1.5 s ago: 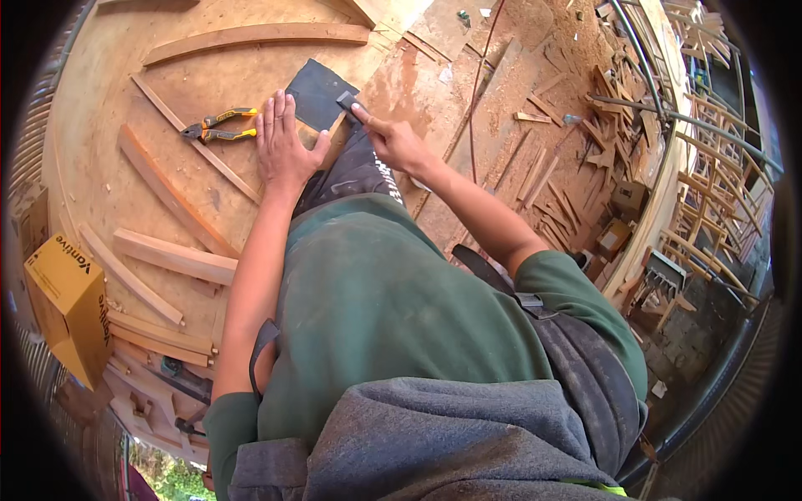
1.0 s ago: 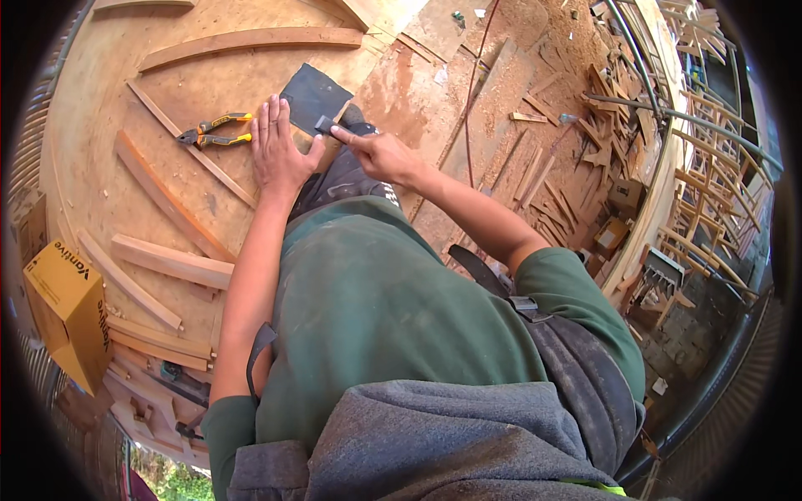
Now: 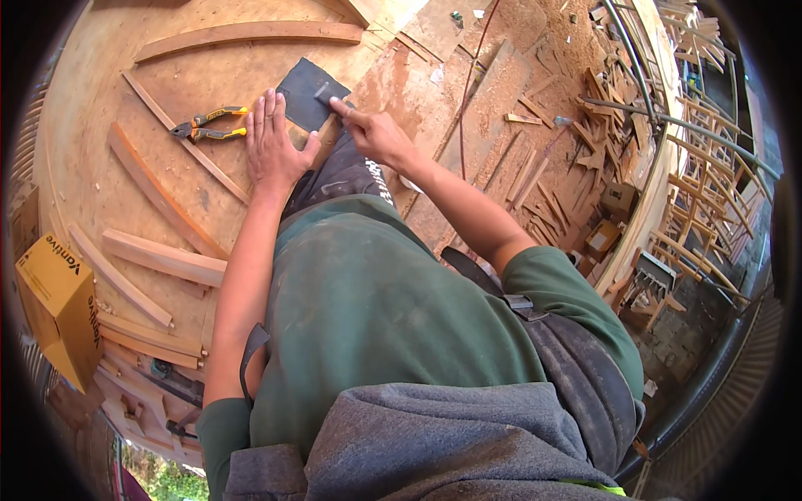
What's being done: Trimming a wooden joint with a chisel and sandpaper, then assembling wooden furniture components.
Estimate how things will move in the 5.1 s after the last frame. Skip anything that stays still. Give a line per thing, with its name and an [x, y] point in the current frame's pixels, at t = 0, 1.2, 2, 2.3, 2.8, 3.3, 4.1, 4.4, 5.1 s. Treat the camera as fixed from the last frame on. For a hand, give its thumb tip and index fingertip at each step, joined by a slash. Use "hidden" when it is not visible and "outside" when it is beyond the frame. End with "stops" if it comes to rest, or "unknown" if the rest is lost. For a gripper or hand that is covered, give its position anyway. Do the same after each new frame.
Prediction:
orange-handled chisel: [356, 127] [402, 158] [379, 158] [387, 179] [387, 206] [381, 210] [367, 201] [355, 199] [291, 161]
right hand: [347, 133]/[324, 111] [389, 144]/[375, 122] [370, 144]/[323, 166] [381, 159]/[336, 197] [381, 199]/[346, 233] [375, 210]/[340, 238] [361, 205]/[333, 226] [349, 208]/[324, 227] [285, 176]/[265, 169]

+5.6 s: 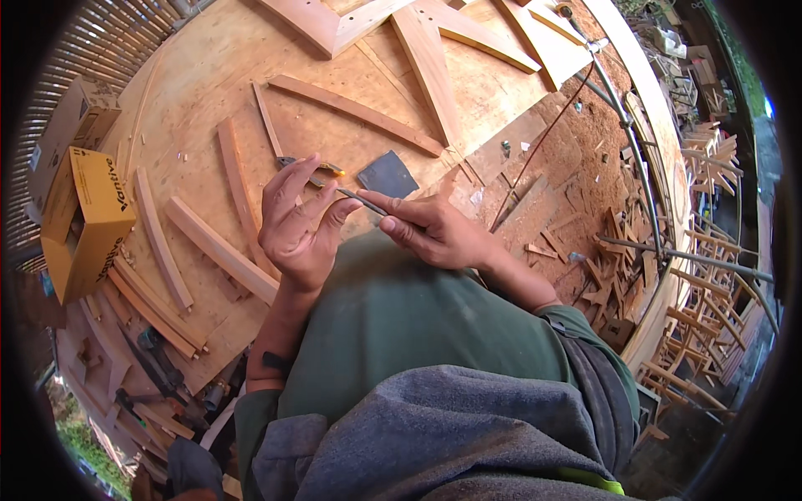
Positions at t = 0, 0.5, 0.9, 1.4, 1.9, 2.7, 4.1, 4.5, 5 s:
orange-handled chisel: [392, 217] [411, 236] [417, 257] [428, 264] [435, 259] [430, 267] [444, 254] [459, 260] [461, 261]
left hand: [358, 202]/[337, 178] [370, 232]/[352, 192] [364, 235]/[374, 235] [362, 231]/[380, 239] [391, 261]/[391, 249] [383, 232]/[386, 243] [387, 242]/[396, 241] [439, 232]/[439, 209] [444, 222]/[443, 205]
right hand: [385, 228]/[362, 192] [394, 252]/[393, 203] [406, 270]/[400, 234] [419, 276]/[412, 244] [426, 272]/[420, 239] [427, 278]/[417, 247] [429, 270]/[428, 234] [432, 264]/[456, 218] [433, 268]/[461, 230]

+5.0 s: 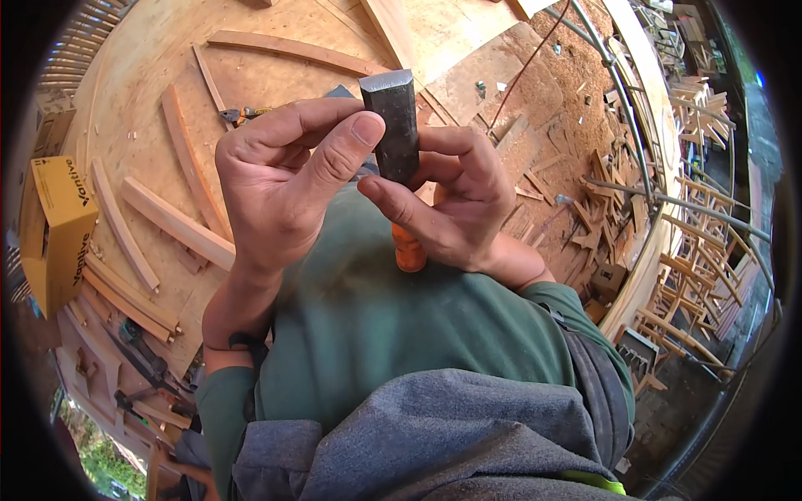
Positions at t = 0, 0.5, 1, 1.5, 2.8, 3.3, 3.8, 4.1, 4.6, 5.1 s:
orange-handled chisel: [401, 179] [383, 181] [384, 168] [371, 157] [377, 151] [378, 161] stops
left hand: [362, 124]/[363, 105] [331, 105]/[354, 102] [309, 139]/[307, 128] [335, 142]/[323, 116] [340, 141]/[324, 110] stops
right hand: [371, 196]/[400, 141] [354, 200]/[373, 157] [373, 146]/[364, 145] [356, 143]/[347, 131] [352, 133]/[348, 123] [354, 140]/[348, 129] [356, 140]/[350, 126] [354, 135]/[349, 123] [353, 143]/[349, 132] [356, 142]/[352, 129]

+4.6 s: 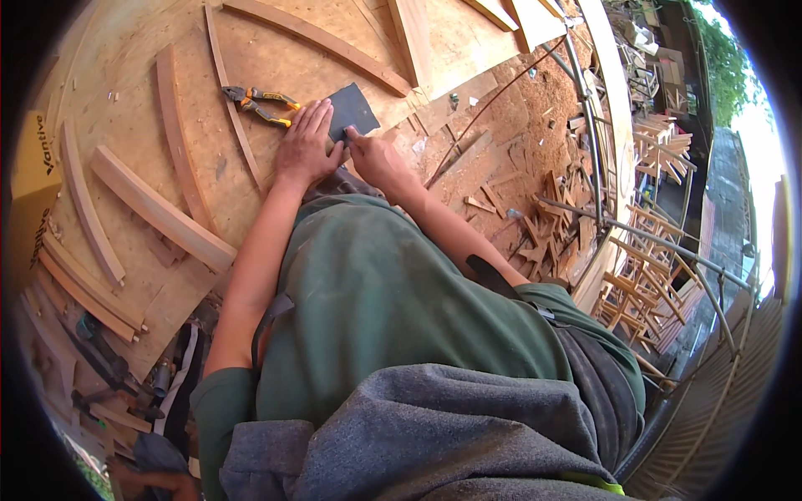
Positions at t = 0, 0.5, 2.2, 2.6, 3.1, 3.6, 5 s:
orange-handled chisel: [372, 163] [375, 162] [369, 145] [365, 146] [366, 172] [356, 148] [358, 143]
right hand: [353, 144]/[348, 132] [355, 143]/[351, 129] [352, 127]/[346, 118] [346, 130]/[343, 117] [344, 146]/[341, 141] [338, 132]/[333, 122] [336, 129]/[330, 121]

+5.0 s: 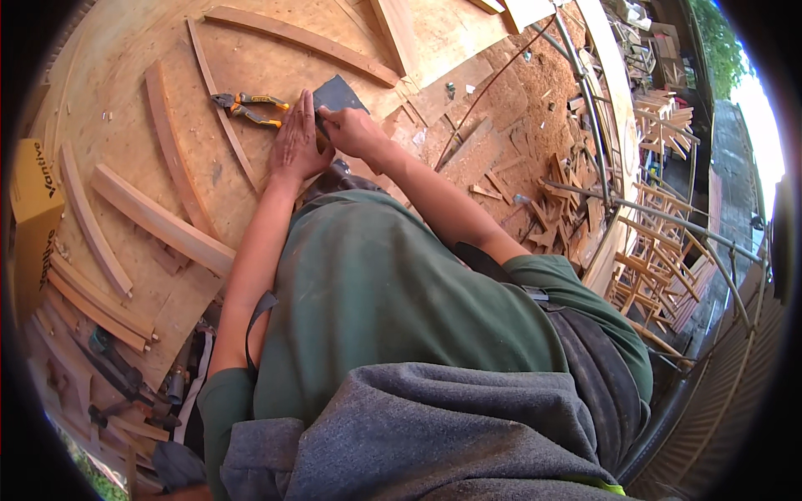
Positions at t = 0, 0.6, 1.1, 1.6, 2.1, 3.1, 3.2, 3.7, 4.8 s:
orange-handled chisel: [351, 139] [361, 159] [344, 126] [353, 147] [346, 124] [347, 131] [347, 129] [361, 159] [357, 145]
right hand: [328, 126]/[322, 119] [333, 135]/[328, 129] [324, 110]/[317, 102] [329, 118]/[325, 111] [328, 104]/[323, 103] [327, 110]/[324, 113] [325, 103]/[322, 108] [332, 132]/[328, 124] [330, 123]/[329, 112]

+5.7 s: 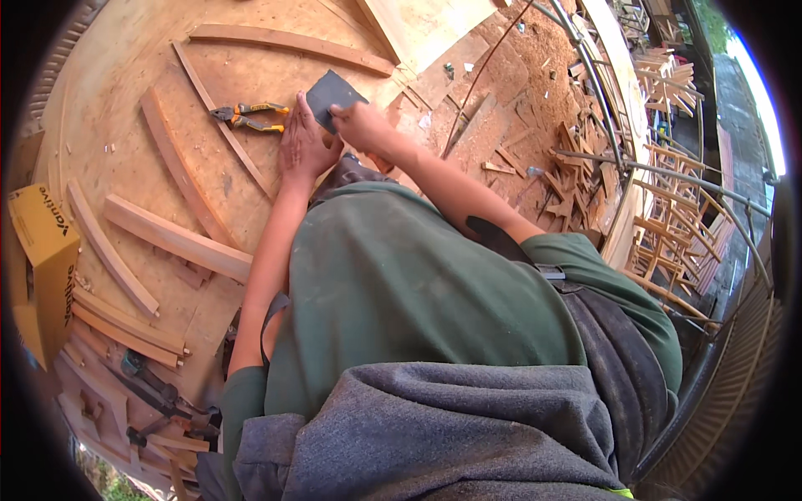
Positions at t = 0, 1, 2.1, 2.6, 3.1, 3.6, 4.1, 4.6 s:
orange-handled chisel: [361, 139] [374, 133] [338, 126] [350, 147] [342, 180] [334, 200] [323, 201] [316, 207]
left hand: [338, 134]/[298, 92] [326, 116]/[337, 101] [268, 152]/[289, 145] [287, 166]/[300, 144] [278, 172]/[309, 157] [322, 178]/[321, 169] [303, 176]/[297, 163] [237, 189]/[245, 188]
right hand: [333, 118]/[332, 112] [350, 111]/[330, 136] [312, 139]/[342, 159] [320, 161]/[348, 180] [324, 190]/[339, 212] [330, 191]/[337, 205] [323, 203]/[329, 208] [287, 223]/[291, 227]

